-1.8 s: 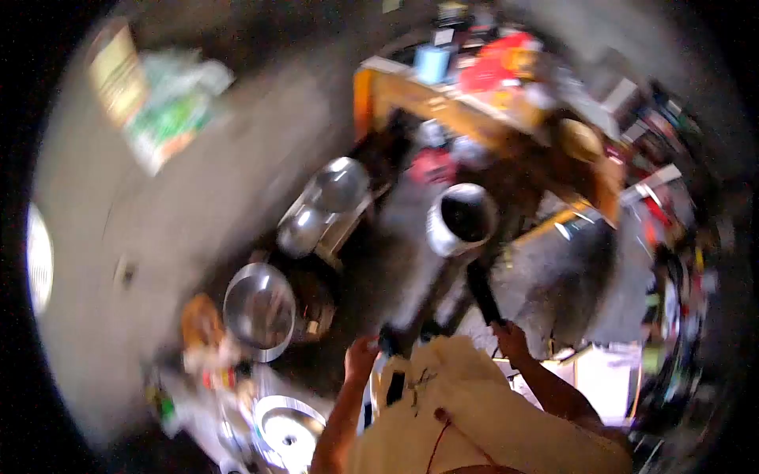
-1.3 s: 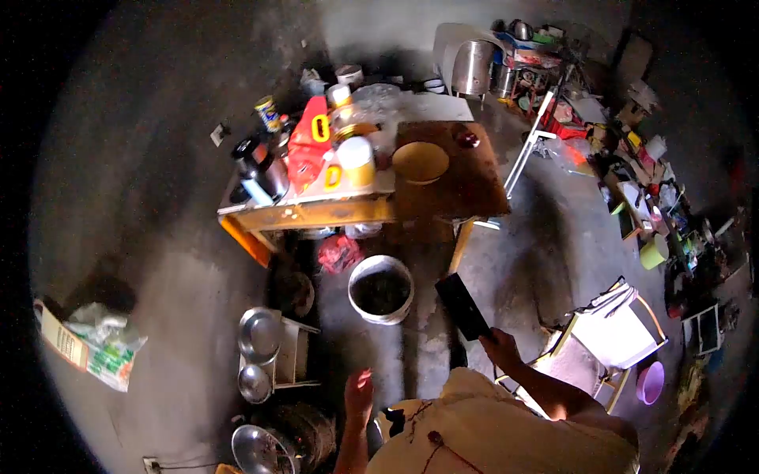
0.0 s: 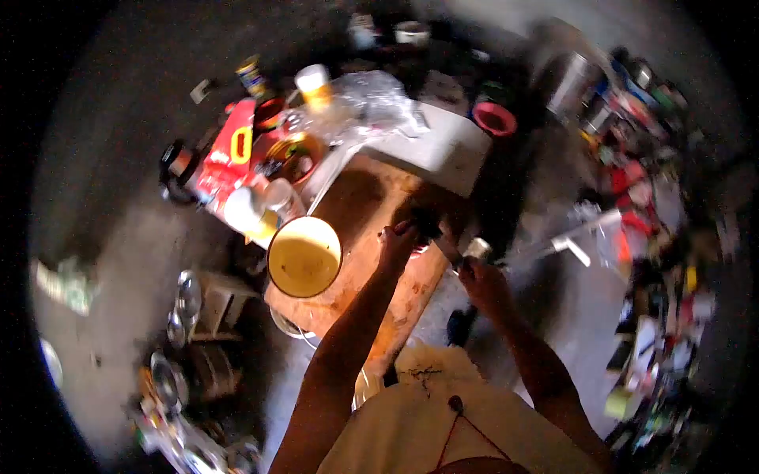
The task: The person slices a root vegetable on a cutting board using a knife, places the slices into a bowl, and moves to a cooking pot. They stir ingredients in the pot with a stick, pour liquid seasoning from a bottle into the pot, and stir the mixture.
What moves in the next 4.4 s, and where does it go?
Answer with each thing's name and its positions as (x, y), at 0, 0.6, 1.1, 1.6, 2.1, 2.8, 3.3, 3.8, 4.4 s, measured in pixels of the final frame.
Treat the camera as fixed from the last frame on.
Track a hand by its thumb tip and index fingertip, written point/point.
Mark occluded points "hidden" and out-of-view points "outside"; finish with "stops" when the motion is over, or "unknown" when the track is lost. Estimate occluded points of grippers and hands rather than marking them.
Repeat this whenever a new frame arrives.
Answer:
cleaver knife: (440, 241) (382, 309) (370, 310) (347, 319) (354, 319) (345, 324) (357, 320) (371, 314) (360, 327)
purple-skinned root vegetable: (417, 245) (359, 332) (355, 332) (350, 334) (352, 335) (350, 330) (352, 335) stops
left hand: (417, 230)/(419, 231) (369, 324)/(354, 335) (371, 325)/(360, 342) (366, 324)/(353, 342) (364, 327)/(356, 344) (366, 324)/(354, 339) (365, 330)/(359, 338) (366, 329)/(358, 338) (363, 333)/(362, 333)
right hand: (460, 274)/(468, 269) (425, 309)/(428, 303) (413, 297)/(418, 292) (382, 302)/(386, 294) (394, 301)/(396, 294) (384, 306)/(389, 298) (397, 304)/(393, 300) (411, 298)/(419, 289) (404, 307)/(395, 307)

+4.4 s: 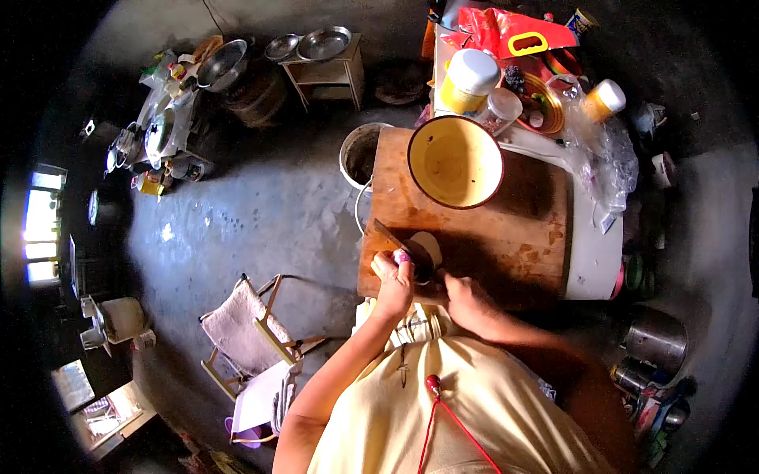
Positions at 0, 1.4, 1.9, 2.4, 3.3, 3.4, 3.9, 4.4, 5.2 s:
left hand: (405, 260)/(401, 257) (407, 262)/(395, 256) (411, 266)/(392, 255) (415, 274)/(411, 269) (405, 270)/(391, 260) (405, 272)/(391, 262) (403, 265)/(391, 262) (407, 271)/(392, 264) (407, 272)/(393, 264)
right hand: (449, 291)/(443, 280) (449, 292)/(442, 285) (447, 300)/(455, 301) (436, 291)/(442, 287) (436, 301)/(437, 283) (439, 301)/(436, 285) (442, 299)/(447, 294) (450, 305)/(456, 302) (427, 289)/(432, 285)

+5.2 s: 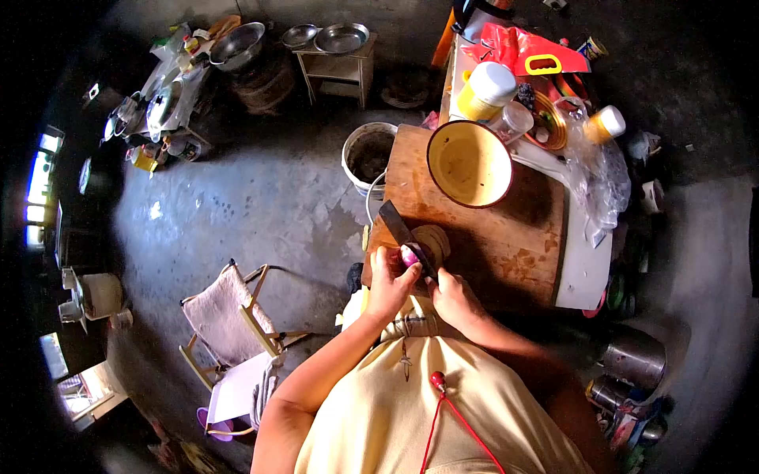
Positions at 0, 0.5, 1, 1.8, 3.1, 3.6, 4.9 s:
cleaver knife: (406, 238) (422, 246) (429, 258) (405, 238) (392, 243) (397, 244) (411, 247)
purple-skinned root vegetable: (410, 255) (406, 251) (408, 253) (404, 253) (395, 255) (400, 257) (407, 257)
left hand: (416, 263)/(401, 254) (410, 256)/(399, 254) (411, 257)/(397, 248) (408, 260)/(398, 250) (400, 262)/(390, 261) (402, 264)/(394, 256) (409, 263)/(397, 259)
right hand: (433, 282)/(437, 279) (449, 291)/(458, 295) (456, 302)/(466, 308) (432, 281)/(441, 283) (416, 282)/(423, 282) (423, 285)/(430, 287) (437, 292)/(443, 291)

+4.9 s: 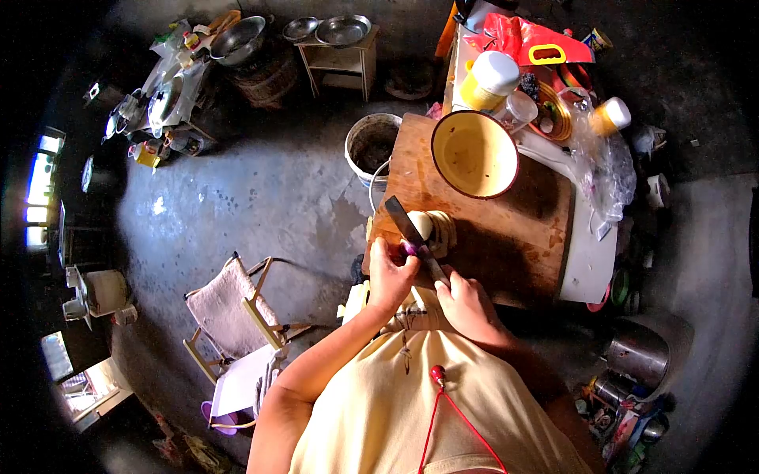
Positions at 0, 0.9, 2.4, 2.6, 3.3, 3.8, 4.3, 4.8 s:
cleaver knife: (414, 237) (449, 230) (448, 240) (456, 242) (456, 241) (443, 225) (438, 224) (435, 231)
purple-skinned root vegetable: (409, 248) (419, 226) (441, 241) (442, 240) (442, 238) stops
left hand: (412, 253)/(399, 250) (416, 247)/(399, 224) (446, 263)/(446, 240) (445, 260)/(446, 237) (445, 262)/(444, 237) (444, 263)/(437, 235) (443, 263)/(435, 239) (439, 259)/(437, 235)
right hand: (440, 284)/(446, 282) (472, 275)/(480, 283) (480, 296)/(481, 282) (491, 297)/(495, 280) (483, 283)/(490, 279) (468, 273)/(475, 261) (460, 265)/(466, 258) (457, 272)/(462, 267)

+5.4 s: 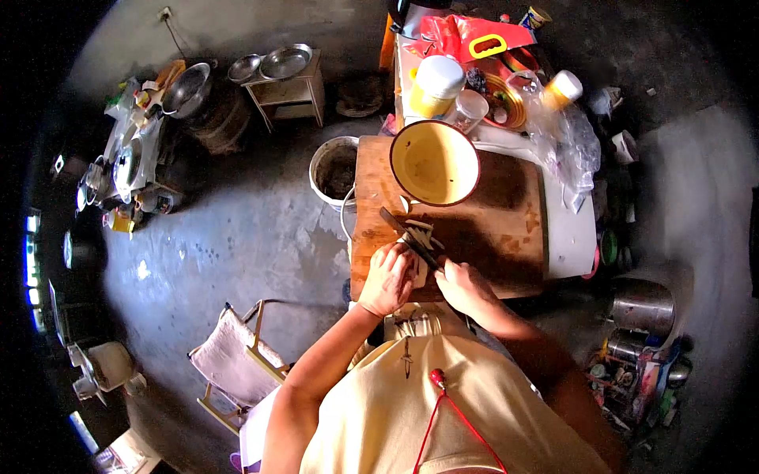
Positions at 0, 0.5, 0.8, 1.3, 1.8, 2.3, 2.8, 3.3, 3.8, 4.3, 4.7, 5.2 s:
cleaver knife: (410, 238) (424, 257) (409, 240) (417, 252) (420, 257) (410, 247) (410, 245) (419, 261) (413, 252) (416, 259) (409, 244) (404, 250)
left hand: (410, 279)/(413, 254) (405, 275)/(408, 259) (406, 275)/(408, 258) (407, 276)/(406, 263) (409, 275)/(409, 262) (409, 273)/(407, 262) (403, 273)/(403, 260) (404, 273)/(406, 259) (402, 272)/(405, 258) (402, 273)/(402, 259) stops
right hand: (438, 275)/(445, 269) (456, 289)/(461, 282) (434, 276)/(445, 272) (443, 287)/(451, 281) (448, 296)/(455, 288) (434, 286)/(448, 289) (434, 279)/(444, 274) (448, 300)/(457, 295) (433, 292)/(445, 290) (442, 295)/(450, 291) (428, 284)/(439, 281) (419, 287)/(433, 290)

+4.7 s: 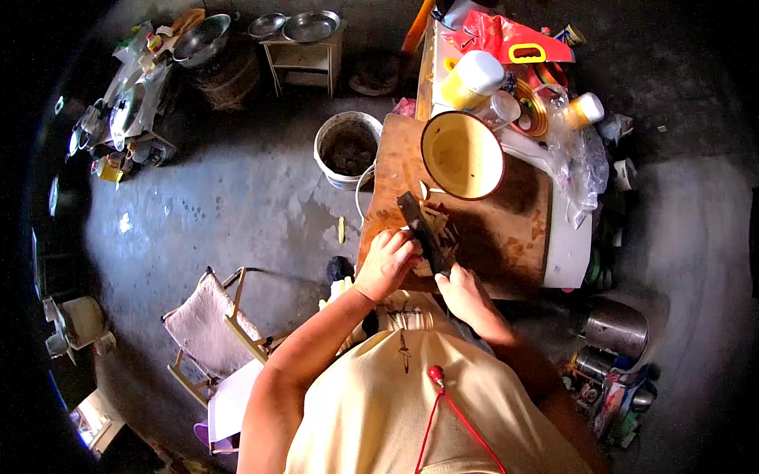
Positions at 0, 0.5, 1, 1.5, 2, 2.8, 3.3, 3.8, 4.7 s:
cleaver knife: (422, 232) (418, 237) (414, 228) (429, 252) (421, 233) (416, 240) (417, 243) (413, 231) (408, 225)
right hand: (436, 275)/(446, 273) (428, 277)/(440, 282) (426, 274)/(437, 273) (443, 297)/(455, 291) (432, 281)/(445, 281) (427, 283)/(439, 288) (428, 288)/(439, 287) (422, 272)/(435, 278) (418, 268)/(431, 272)

